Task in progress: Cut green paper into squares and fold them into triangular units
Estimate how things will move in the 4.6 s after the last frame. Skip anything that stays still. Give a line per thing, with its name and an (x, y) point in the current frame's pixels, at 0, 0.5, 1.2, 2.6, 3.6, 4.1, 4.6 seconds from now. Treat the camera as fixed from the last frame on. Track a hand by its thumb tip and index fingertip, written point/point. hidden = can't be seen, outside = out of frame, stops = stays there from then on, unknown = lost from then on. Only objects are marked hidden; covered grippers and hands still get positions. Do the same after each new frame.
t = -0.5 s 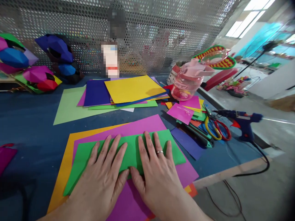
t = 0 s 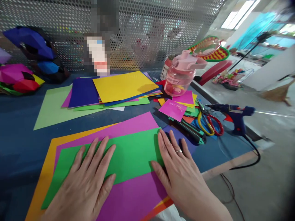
left hand: (114, 175)/(117, 147) (111, 175)/(117, 148) (113, 174)/(116, 147) (48, 198)/(60, 164) (112, 164)/(129, 146) (109, 165)/(117, 167) (109, 168)/(116, 172)
right hand: (154, 159)/(157, 135) (175, 157)/(176, 133) (127, 171)/(120, 142) (126, 164)/(118, 143) (125, 168)/(118, 146) (129, 164)/(122, 156) (130, 169)/(122, 160)

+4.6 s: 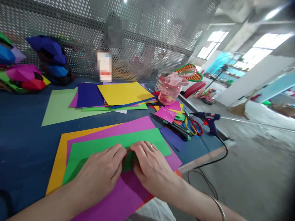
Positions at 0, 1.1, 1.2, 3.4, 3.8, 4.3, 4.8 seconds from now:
left hand: (119, 157)/(124, 162) (116, 158)/(122, 160) (113, 159)/(120, 157) (114, 157)/(114, 155) (137, 139)/(142, 135) (137, 139)/(140, 127) (108, 151)/(118, 134)
right hand: (135, 159)/(129, 153) (131, 149)/(124, 143) (123, 146)/(118, 142) (146, 126)/(143, 125) (142, 141)/(132, 136) (142, 140)/(131, 134) (142, 137)/(132, 135)

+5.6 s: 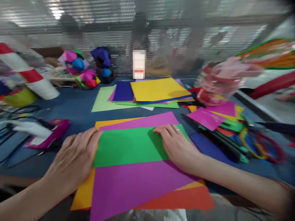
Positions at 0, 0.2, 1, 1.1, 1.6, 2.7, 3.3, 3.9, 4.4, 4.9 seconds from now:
scissors with yellow and red handles: (257, 142) (257, 142) (257, 142) (257, 142) (252, 136) (149, 144) (167, 143) (196, 140) (205, 140) (209, 140)
left hand: (87, 149)/(100, 134) (112, 142)/(121, 131) (140, 148)/(148, 139) (138, 148)/(147, 139) (137, 149)/(146, 142) (136, 154)/(144, 144) (136, 155)/(148, 140) (134, 156)/(146, 140) (132, 156)/(145, 140) (137, 156)/(149, 139)
right hand: (164, 140)/(153, 134) (163, 140)/(153, 134) (221, 135)/(218, 130) (231, 133)/(226, 129) (254, 142)/(258, 135) (135, 148)/(142, 144) (155, 143)/(156, 140) (184, 137)/(181, 134) (193, 136)/(189, 131) (196, 135)/(192, 135)

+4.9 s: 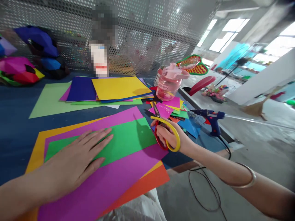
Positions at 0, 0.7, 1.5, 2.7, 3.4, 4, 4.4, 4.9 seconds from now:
scissors with yellow and red handles: (164, 128) (125, 143) (77, 158) (49, 166) (37, 172) (34, 173) (30, 174) (155, 138)
left hand: (103, 158)/(115, 138) (101, 147)/(114, 135) (100, 145)/(107, 140) (62, 157)/(82, 151) (51, 156)/(78, 120) (53, 153)/(75, 119) (53, 153)/(74, 120) (79, 151)/(97, 126)
right hand: (154, 125)/(152, 126) (121, 132)/(122, 134) (79, 150)/(85, 149) (49, 167)/(52, 164) (33, 177)/(29, 173) (31, 170)/(35, 170) (9, 186)/(25, 171) (150, 140)/(149, 128)

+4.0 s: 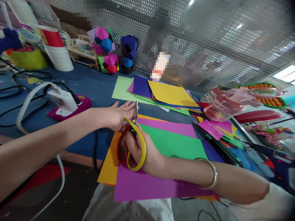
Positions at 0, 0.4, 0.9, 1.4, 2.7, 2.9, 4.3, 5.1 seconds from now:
folded green paper sheet: (164, 146) (164, 146) (164, 146) (164, 146) (164, 146) (164, 146) (165, 145) (286, 168)
scissors with yellow and red handles: (134, 138) (133, 138) (214, 154) (252, 164) stops
black and teal utility knife: (223, 149) (223, 149) (223, 149) (223, 149) (223, 154) (228, 160) (242, 209) (262, 219)
left hand: (122, 128)/(138, 109) (122, 129)/(136, 109) (139, 135)/(154, 121) (177, 164)/(182, 138) (157, 155)/(170, 130) (158, 154)/(171, 130) (174, 154)/(180, 132) (248, 151)/(262, 161)
right hand: (125, 135)/(127, 136) (120, 139)/(125, 134) (209, 153)/(205, 141) (252, 163)/(250, 153) (231, 163)/(228, 154) (237, 168)/(234, 159) outside/(243, 198) outside/(256, 206)

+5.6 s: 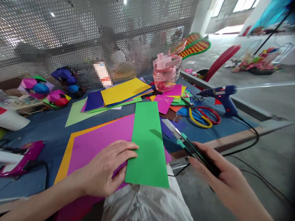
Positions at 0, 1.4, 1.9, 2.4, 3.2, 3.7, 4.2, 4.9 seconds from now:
folded green paper sheet: (147, 141) (132, 149) (121, 157) (129, 165) (113, 156) (111, 147) (113, 140) (120, 136)
black and teal utility knife: (191, 149) (159, 168) (171, 160) (184, 150) (194, 146) (180, 153) (185, 162) (191, 164)
left hand: (122, 165)/(138, 157) (125, 143)/(127, 128) (124, 149)/(129, 132) (116, 166)/(135, 144) (109, 142)/(114, 145) (105, 131)/(106, 134) (126, 140)/(127, 124) (138, 147)/(143, 123)
right hand: (190, 158)/(187, 144) (141, 187)/(152, 178) unknown

